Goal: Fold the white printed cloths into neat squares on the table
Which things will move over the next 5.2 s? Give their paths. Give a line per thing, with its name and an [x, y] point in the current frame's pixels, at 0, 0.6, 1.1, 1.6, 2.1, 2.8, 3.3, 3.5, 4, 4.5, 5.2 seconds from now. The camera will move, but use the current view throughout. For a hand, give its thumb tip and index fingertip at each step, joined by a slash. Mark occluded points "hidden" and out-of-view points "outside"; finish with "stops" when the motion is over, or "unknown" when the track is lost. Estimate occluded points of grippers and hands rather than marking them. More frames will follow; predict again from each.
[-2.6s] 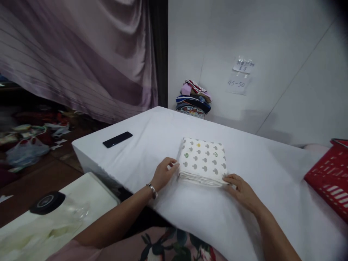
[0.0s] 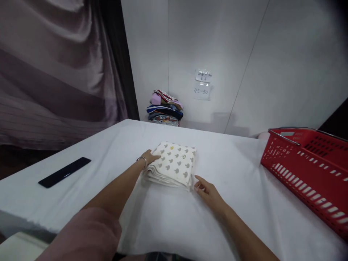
white mushroom-print cloth: [172, 163] [172, 163] [173, 162] [173, 162] [173, 161] [171, 163] [169, 162] [168, 162] [166, 157] [175, 155] [174, 153]
left hand: [161, 155]/[154, 147] [189, 192]/[191, 174] unknown
right hand: [197, 188]/[194, 176] [200, 185]/[196, 180] [200, 185]/[196, 180] [200, 185]/[195, 181] [200, 183]/[197, 180] [189, 178]/[191, 169] [189, 176]/[191, 166] [194, 188]/[185, 174] [190, 178]/[182, 171] [198, 126]/[197, 124] [185, 166]/[192, 157]

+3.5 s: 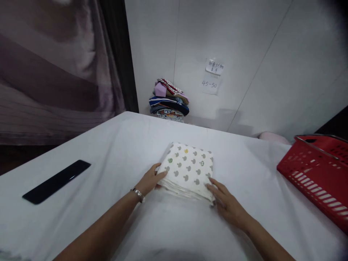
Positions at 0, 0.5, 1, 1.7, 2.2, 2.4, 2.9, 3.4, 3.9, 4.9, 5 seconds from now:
white mushroom-print cloth: [188, 170] [189, 166] [190, 158] [191, 157] [171, 164] [170, 163] [169, 162] [169, 161] [168, 161] [167, 157] [168, 156]
left hand: [168, 172]/[163, 165] [177, 148]/[173, 139] [191, 107]/[187, 109] [175, 165]/[169, 158] [144, 161]/[144, 154] [172, 175]/[172, 170] [176, 176]/[177, 177] [182, 172]/[179, 172] [192, 159]/[189, 159] [198, 145]/[199, 143] [199, 144]/[200, 143]
right hand: [219, 201]/[208, 185] [216, 192]/[207, 182] [222, 128]/[219, 125] [205, 174]/[208, 162] [199, 178]/[196, 173] [208, 154]/[208, 153] [204, 145]/[208, 142] [204, 144]/[207, 139] [204, 144]/[207, 139] [205, 143]/[206, 141] [204, 144]/[205, 142]

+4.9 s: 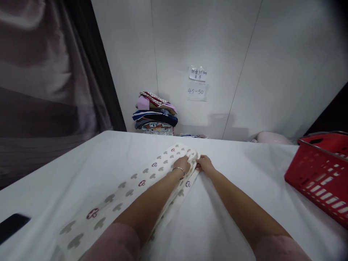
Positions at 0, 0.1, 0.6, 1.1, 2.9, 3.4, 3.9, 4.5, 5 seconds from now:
left hand: [188, 163]/[189, 160] [188, 162]/[190, 159] [190, 162]/[193, 163] [188, 160]/[190, 158] [181, 185]/[188, 178] [177, 187]/[181, 185] [179, 191]/[180, 187] [183, 194]/[187, 193] [180, 190]/[185, 185]

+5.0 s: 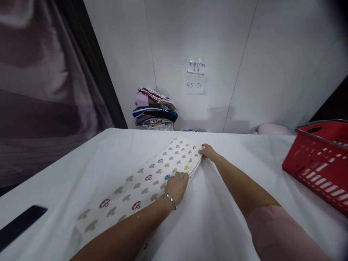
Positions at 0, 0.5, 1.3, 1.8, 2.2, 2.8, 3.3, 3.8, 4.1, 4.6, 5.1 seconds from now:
left hand: [181, 181]/[186, 177] [181, 184]/[184, 182] [189, 164]/[190, 167] [192, 167]/[191, 166] [190, 169]/[192, 165] [192, 167]/[192, 166] [190, 165]/[190, 167] stops
right hand: [197, 151]/[200, 144] [198, 152]/[200, 145] [197, 163]/[198, 167] [198, 164]/[199, 167] [197, 164]/[198, 168] [198, 162]/[199, 164] [195, 162]/[196, 167] stops

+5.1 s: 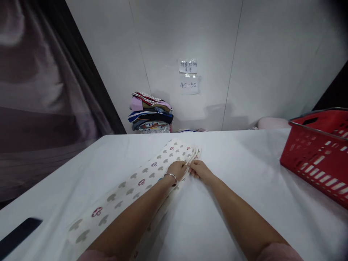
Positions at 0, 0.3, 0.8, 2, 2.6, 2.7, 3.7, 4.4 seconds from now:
left hand: [186, 166]/[186, 170] [181, 163]/[183, 163] [186, 168]/[186, 170] [163, 204]/[171, 192] [173, 184]/[174, 186] [172, 183]/[173, 185] [177, 186]/[178, 189] [177, 186]/[178, 187]

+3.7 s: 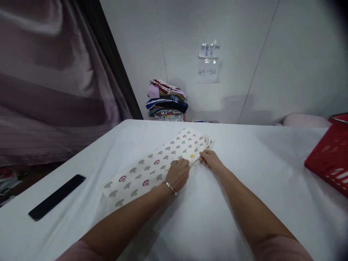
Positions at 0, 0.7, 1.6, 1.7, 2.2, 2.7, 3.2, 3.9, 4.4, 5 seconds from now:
left hand: [187, 169]/[188, 172] [187, 169]/[188, 171] [195, 169]/[195, 165] [194, 168]/[193, 166] [191, 165]/[193, 166] [183, 173]/[187, 168] [172, 181]/[177, 178] [148, 211]/[158, 200] [157, 204]/[156, 202] [159, 193]/[160, 194]

